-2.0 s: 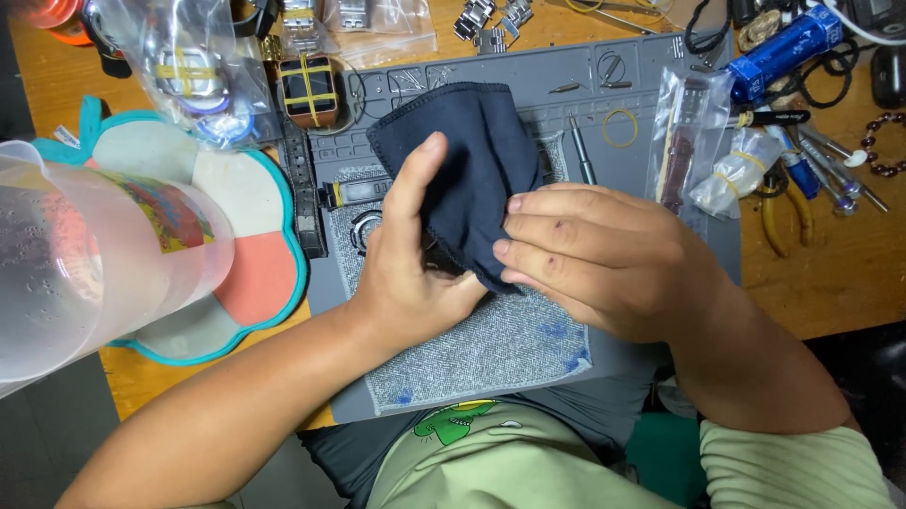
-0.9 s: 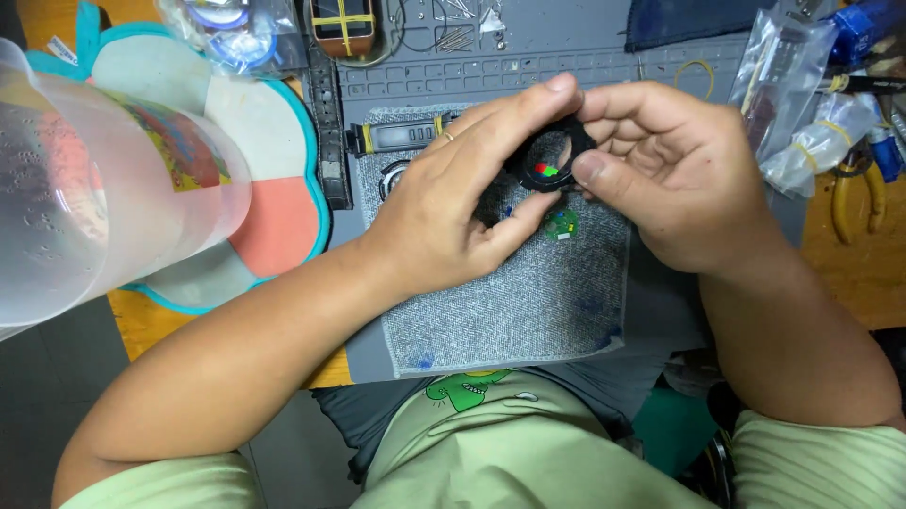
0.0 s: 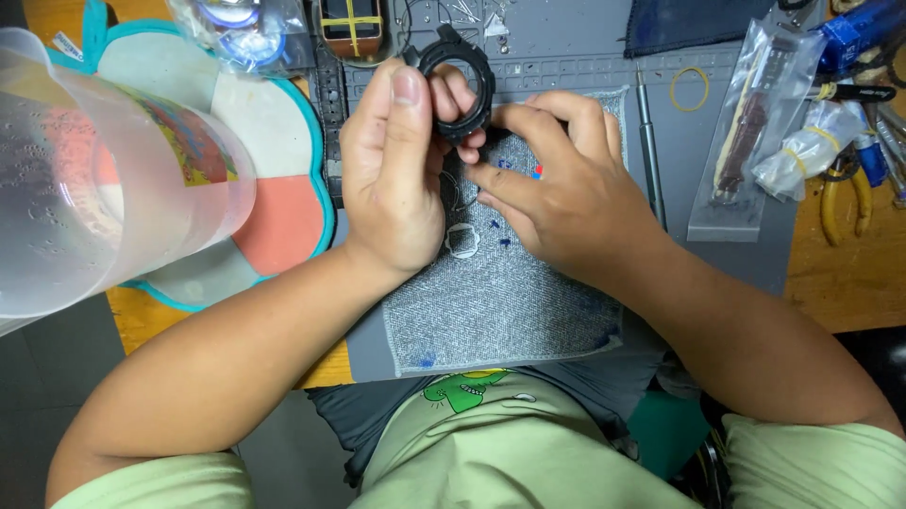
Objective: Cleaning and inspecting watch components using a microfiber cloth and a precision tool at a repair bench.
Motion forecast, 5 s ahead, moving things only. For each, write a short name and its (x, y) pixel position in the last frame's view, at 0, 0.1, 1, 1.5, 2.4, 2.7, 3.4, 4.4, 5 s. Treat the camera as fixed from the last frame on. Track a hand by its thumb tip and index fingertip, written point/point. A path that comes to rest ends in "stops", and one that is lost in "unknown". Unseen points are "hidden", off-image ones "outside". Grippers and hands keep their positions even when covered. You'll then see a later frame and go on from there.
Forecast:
dark navy microfiber cloth: (694, 24) (694, 24) (694, 24) (694, 24) (625, 39) (600, 45) (607, 51) (619, 80) (637, 76)
black watch case: (452, 88) (456, 94) (561, 250) (550, 257) stops
clear round watch crystal: hidden hidden (603, 117) (548, 150) (549, 142) (563, 145) (563, 147) (570, 160) (598, 149)
left hand: (404, 82)/(439, 120) (413, 83)/(442, 125) (579, 270)/(531, 250) (539, 157)/(547, 140) (533, 138)/(544, 121) (540, 153)/(554, 125) (537, 161)/(551, 136) (557, 168)/(559, 164) (531, 148)/(540, 119)
right hand: (484, 186)/(475, 174) (495, 183)/(476, 187) (625, 118)/(613, 124) (616, 97)/(615, 87) (580, 165)/(580, 155) (590, 142)/(583, 122) (588, 144)/(579, 135) (575, 163)/(575, 153) (611, 146)/(590, 148)

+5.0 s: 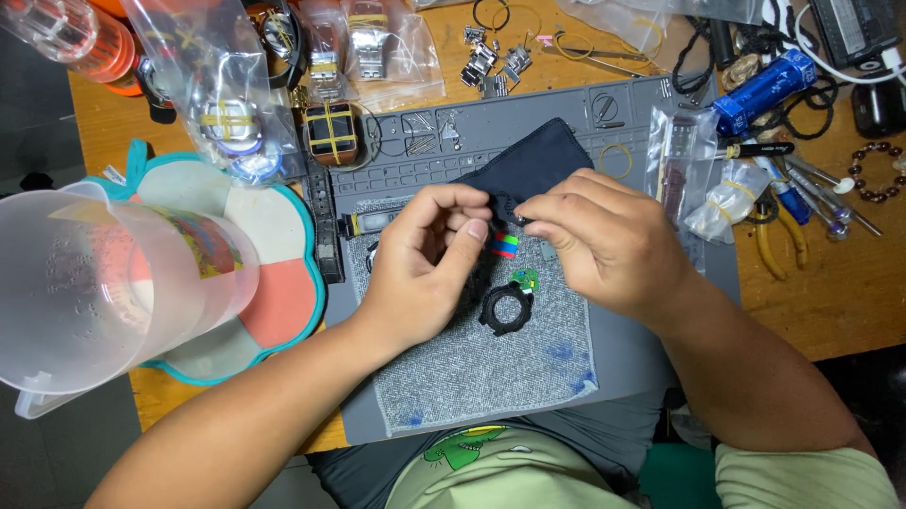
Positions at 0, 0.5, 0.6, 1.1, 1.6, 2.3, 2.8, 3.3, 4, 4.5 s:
dark navy microfiber cloth: (531, 170) (521, 188) (519, 191) (504, 206) (518, 201) (515, 229) (520, 243) (525, 191) (621, 123) (606, 117)
clear round watch crystal: (521, 221) (517, 215) (515, 219) (507, 221) hidden hidden hidden (549, 193) (512, 226) (515, 227)
left hand: (476, 222)/(481, 199) (476, 226)/(484, 212) (474, 223)/(475, 236) (458, 226)/(496, 211) (504, 252)/(501, 231) (500, 260)/(502, 251) (490, 254)/(500, 240) (469, 247)/(465, 211) (492, 234)/(498, 229) (497, 238)/(501, 220)
right hand: (528, 217)/(516, 219) (539, 222)/(534, 215) (531, 223)/(522, 224) (537, 213)/(515, 216) (531, 230)/(531, 219) (526, 254)/(523, 241) (552, 225)/(550, 212) (596, 191)/(607, 174) (752, 103)/(732, 79) (593, 147)/(606, 97)

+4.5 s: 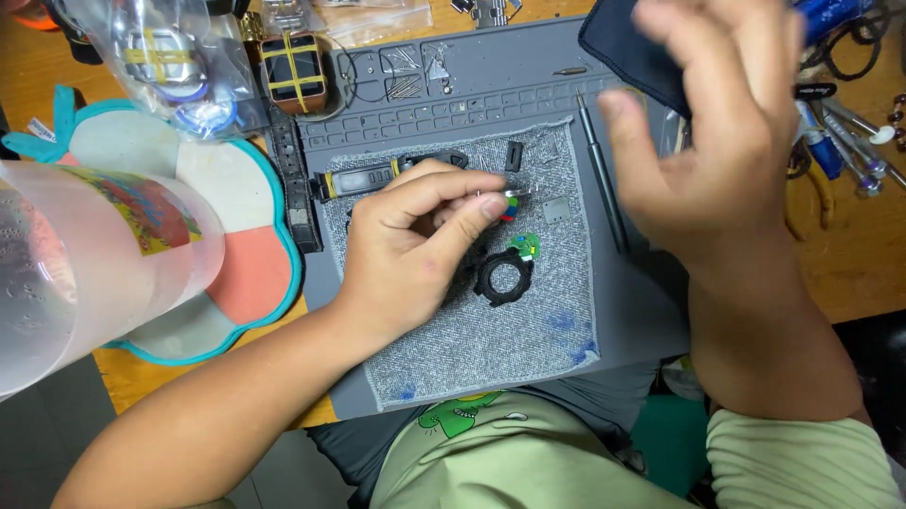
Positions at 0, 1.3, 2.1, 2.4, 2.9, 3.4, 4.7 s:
dark navy microfiber cloth: (637, 49) (706, 62) stops
black watch case: (504, 277) (504, 277) hidden hidden (502, 200) (496, 204) (491, 204)
clear round watch crystal: (518, 191) (506, 212) (540, 157) (540, 157) (511, 198) (500, 202) (492, 204)
left hand: (497, 204)/(502, 183) (512, 227)/(508, 230) (492, 299)/(556, 252) (505, 281)/(539, 261) (510, 243)/(490, 141) (510, 243)/(478, 143) (489, 243)/(483, 139)
right hand: (617, 90)/(640, 20) (501, 236)/(510, 207) (521, 182)/(567, 121) (522, 184)/(567, 118) (536, 229)/(566, 146) (523, 242)/(537, 178) (519, 241)/(526, 224)

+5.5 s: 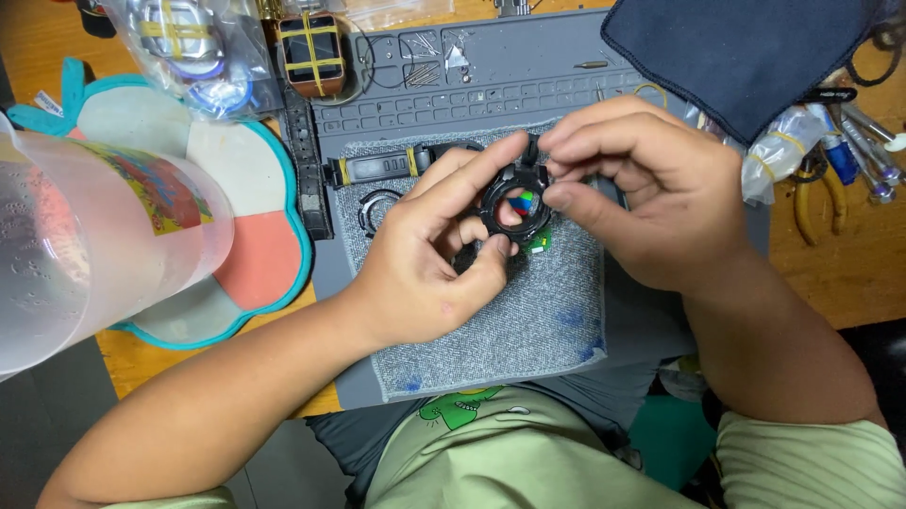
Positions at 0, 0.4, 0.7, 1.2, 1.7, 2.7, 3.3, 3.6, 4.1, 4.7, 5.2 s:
dark navy microfiber cloth: (733, 57) (733, 57) (733, 57) (733, 57) (733, 57) (789, 37) (612, 61) (562, 87) (574, 64) (560, 77) (582, 71)
black watch case: (517, 205) (520, 219) (522, 227) (519, 275) stops
clear round watch crystal: (517, 205) (520, 219) (522, 227) (519, 275) stops
left hand: (506, 237)/(519, 139) (536, 251)/(540, 154) (537, 257)/(540, 176) (400, 174)/(363, 113) (465, 222)/(463, 192) (440, 209)/(441, 218) (487, 174)/(493, 174) (506, 172)/(505, 184) (503, 191)/(539, 159) (498, 177)/(523, 153) (497, 182)/(519, 158)
right hand: (548, 190)/(559, 150) (548, 210)/(551, 159) (551, 217)/(543, 162) (548, 271)/(518, 236) (521, 262)/(511, 257) (635, 67)/(630, 32) (596, 120)/(585, 108) (516, 185)/(515, 160) (562, 153)/(563, 136) (565, 143)/(546, 136) (554, 154)/(561, 148)

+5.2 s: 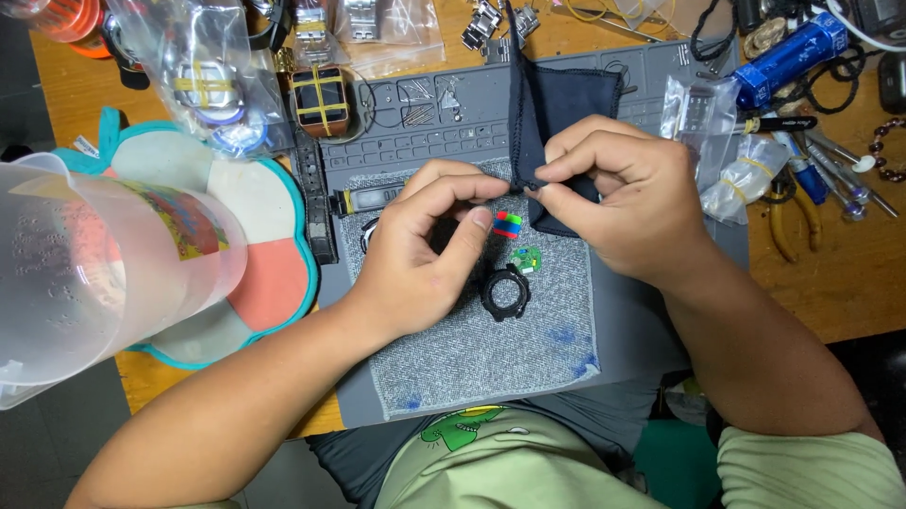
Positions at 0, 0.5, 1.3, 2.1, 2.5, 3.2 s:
dark navy microfiber cloth: (555, 113) (551, 122) (537, 142) (530, 153) stops
left hand: (483, 209)/(502, 188) (488, 213)/(508, 195) (495, 212)/(507, 199) (505, 226)/(510, 202) stops
right hand: (535, 184)/(540, 178) (553, 178)/(550, 170) (537, 197)/(536, 170) (526, 212)/(536, 200) (534, 211)/(538, 200) (538, 210)/(538, 200)

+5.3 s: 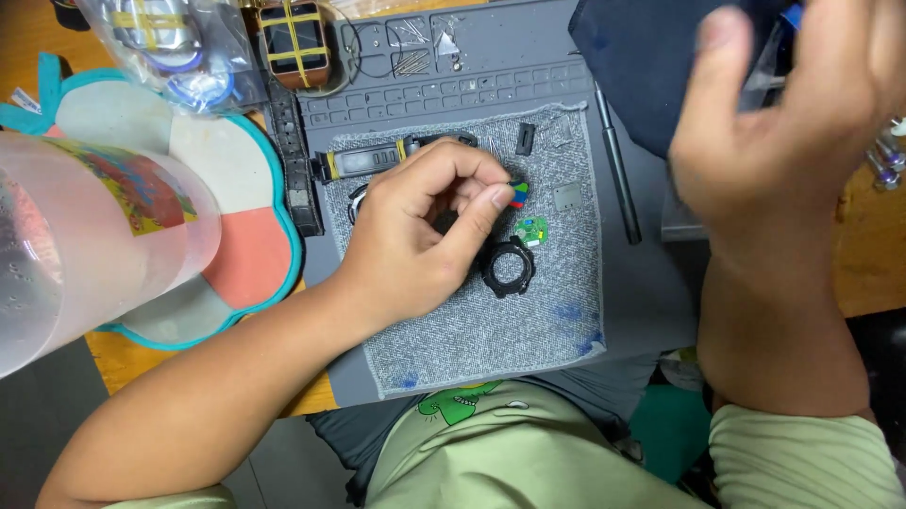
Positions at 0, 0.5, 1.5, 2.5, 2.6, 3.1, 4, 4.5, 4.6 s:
dark navy microfiber cloth: (654, 64) (669, 79) stops
black watch case: (507, 267) (527, 262) (500, 191) (503, 190) stops
tiny blue watch button: (511, 188) (539, 177) (512, 223) (511, 219) (512, 219) (515, 219) stops
left hand: (502, 193)/(501, 192) (524, 256)/(519, 213) (513, 237)/(504, 143) (510, 237)/(509, 139) (509, 238)/(510, 140) (516, 226)/(521, 150) (504, 217)/(516, 141) stops
right hand: (729, 13)/outside (548, 173)/(549, 177) (539, 216)/(522, 224) (534, 215)/(525, 214) (535, 220)/(527, 215) (536, 216)/(526, 216) stops

